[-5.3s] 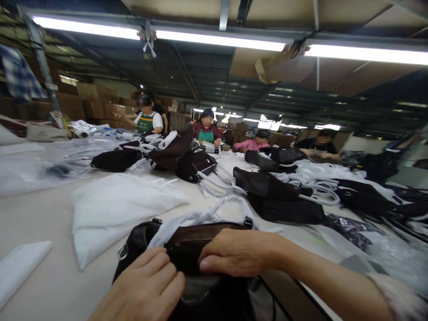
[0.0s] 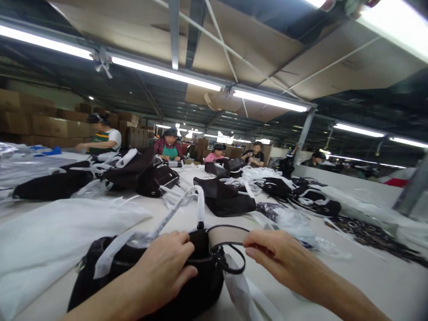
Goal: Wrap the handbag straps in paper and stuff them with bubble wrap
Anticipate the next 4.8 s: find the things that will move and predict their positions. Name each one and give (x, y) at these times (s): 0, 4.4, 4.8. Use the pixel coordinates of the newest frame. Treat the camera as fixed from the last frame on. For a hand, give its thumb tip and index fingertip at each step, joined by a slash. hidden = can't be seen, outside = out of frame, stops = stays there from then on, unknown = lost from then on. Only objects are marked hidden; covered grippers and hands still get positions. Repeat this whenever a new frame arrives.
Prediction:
black handbag with wrapped straps: (147, 276) (195, 230) (195, 230)

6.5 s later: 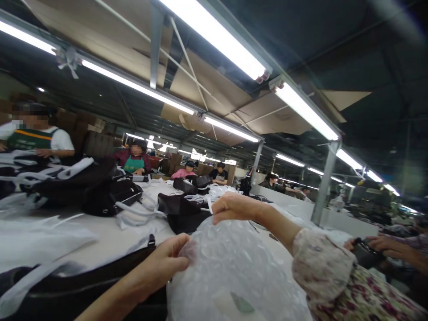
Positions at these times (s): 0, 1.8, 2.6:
bubble wrap sheet: (231, 272) (271, 206) (139, 237)
right hand: (212, 224)/(223, 223) (274, 183)/(273, 191) (242, 281)/(234, 273)

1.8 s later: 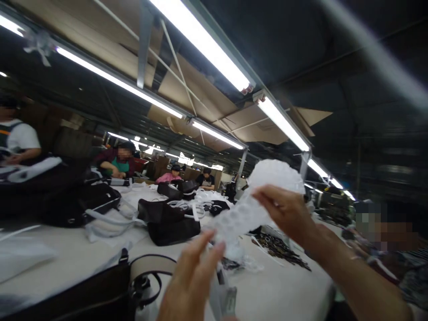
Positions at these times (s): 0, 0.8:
bubble wrap sheet: (251, 214) (107, 253)
right hand: (254, 191)/(253, 198) (221, 295)/(214, 286)

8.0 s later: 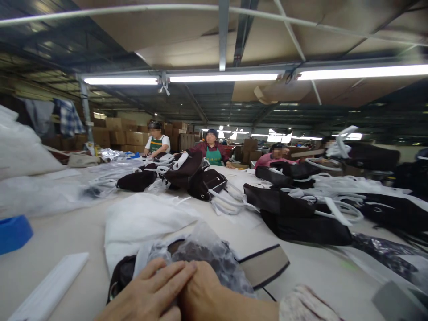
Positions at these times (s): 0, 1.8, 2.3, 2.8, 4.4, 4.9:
black handbag with wrapped straps: (177, 290) hidden outside outside (207, 305) (216, 318)
bubble wrap sheet: (204, 259) hidden outside outside (213, 286) (220, 316)

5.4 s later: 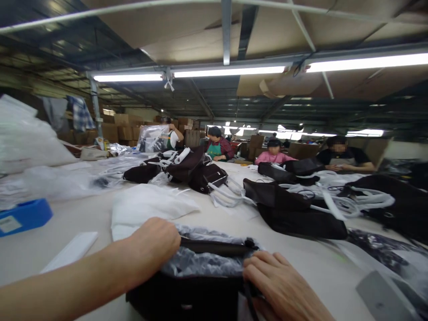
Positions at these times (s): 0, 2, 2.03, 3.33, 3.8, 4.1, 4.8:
black handbag with wrapped straps: (191, 281) (200, 258) (201, 259) (191, 262) (194, 259) (209, 260) (184, 266)
left hand: (164, 248)/(172, 257) (168, 232)/(179, 222) (168, 232)/(179, 222) (234, 241)/(222, 252) (231, 238)/(216, 249) unknown
right hand: (255, 294)/(247, 289) (266, 277)/(266, 266) (266, 278)/(267, 267) (268, 270)/(261, 255) (263, 267)/(259, 272) (278, 266)/(270, 272) (170, 269)/(188, 217)

